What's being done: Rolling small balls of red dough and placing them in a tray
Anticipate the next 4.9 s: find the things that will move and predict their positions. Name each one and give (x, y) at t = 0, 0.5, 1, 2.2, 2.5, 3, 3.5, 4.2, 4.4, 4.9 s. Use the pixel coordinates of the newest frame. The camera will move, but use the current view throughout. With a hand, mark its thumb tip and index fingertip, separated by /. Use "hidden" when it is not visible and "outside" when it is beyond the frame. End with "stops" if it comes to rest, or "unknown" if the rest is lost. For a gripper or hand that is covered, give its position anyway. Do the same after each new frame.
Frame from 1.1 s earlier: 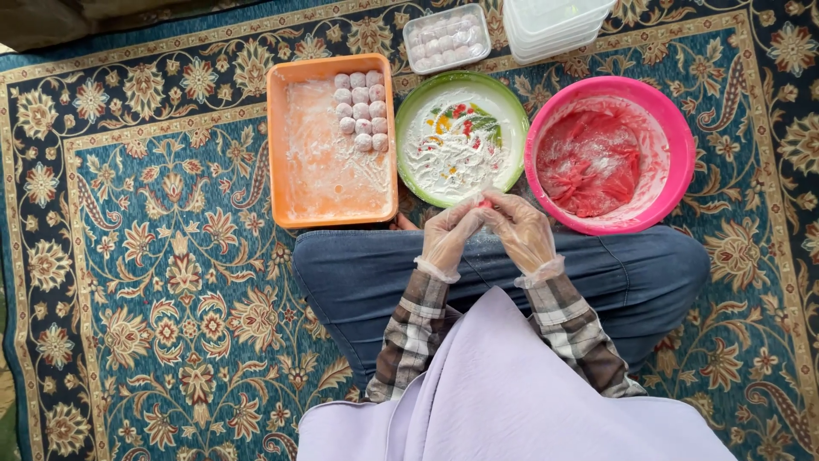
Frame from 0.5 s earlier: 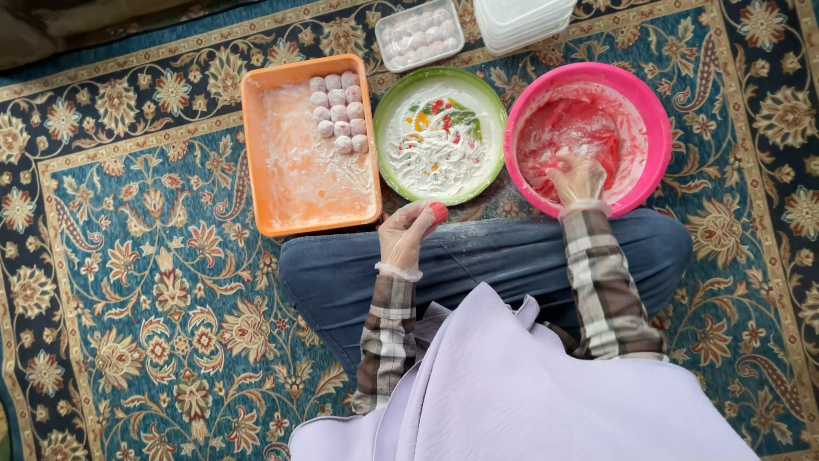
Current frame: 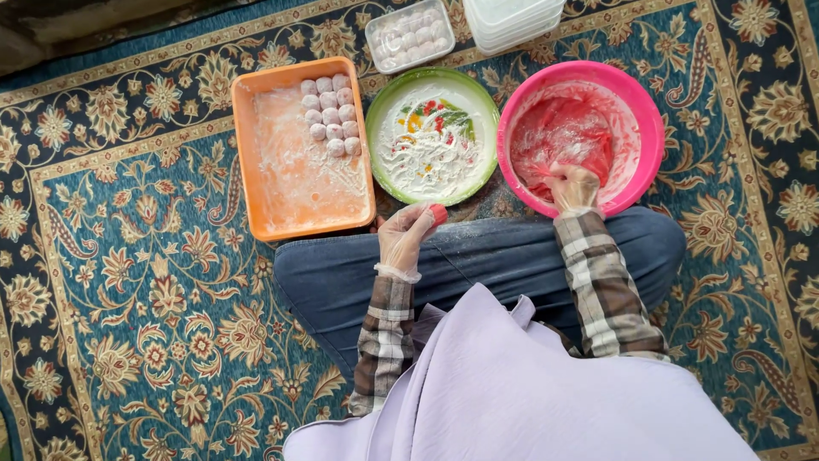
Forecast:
small piece of red dough: (438, 214) (437, 213) (469, 207) (494, 215) (492, 218) (487, 218) (494, 212) (486, 221) (496, 217) (497, 215)
left hand: (435, 212)/(431, 207) (436, 211)/(430, 207) (469, 206)/(467, 199) (482, 210)/(476, 202) (486, 214)/(478, 209) (481, 218)/(476, 211) (479, 215)/(470, 209) (481, 218)/(472, 215) (484, 216)/(475, 213) (469, 213)/(460, 211)
right hand: (544, 176)/(552, 167) (571, 184)/(582, 177) (592, 168)/(601, 158) (513, 212)/(512, 201) (480, 238)/(479, 197) (495, 217)/(495, 212) (536, 199)/(540, 193) (491, 224)/(493, 214) (509, 217)/(511, 207) (544, 203)/(549, 194)

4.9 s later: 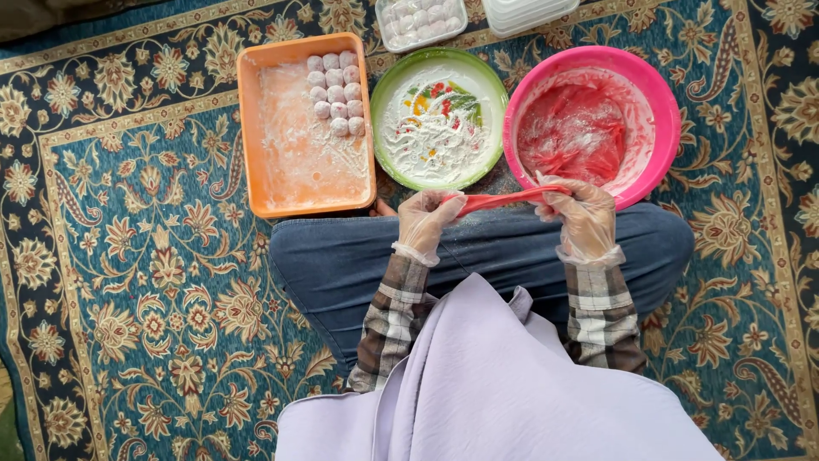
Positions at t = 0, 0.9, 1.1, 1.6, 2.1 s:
small piece of red dough: (493, 201) (433, 187) (433, 185) (452, 195) (461, 193)
left hand: (465, 198)/(456, 195) (422, 183)/(416, 187) (422, 186)/(418, 188) (443, 200)/(439, 192) (438, 200)/(433, 192)
right hand: (542, 191)/(547, 182) (560, 181)/(561, 155) (559, 166)/(569, 162) (454, 195)/(458, 186) (498, 176)/(508, 169)

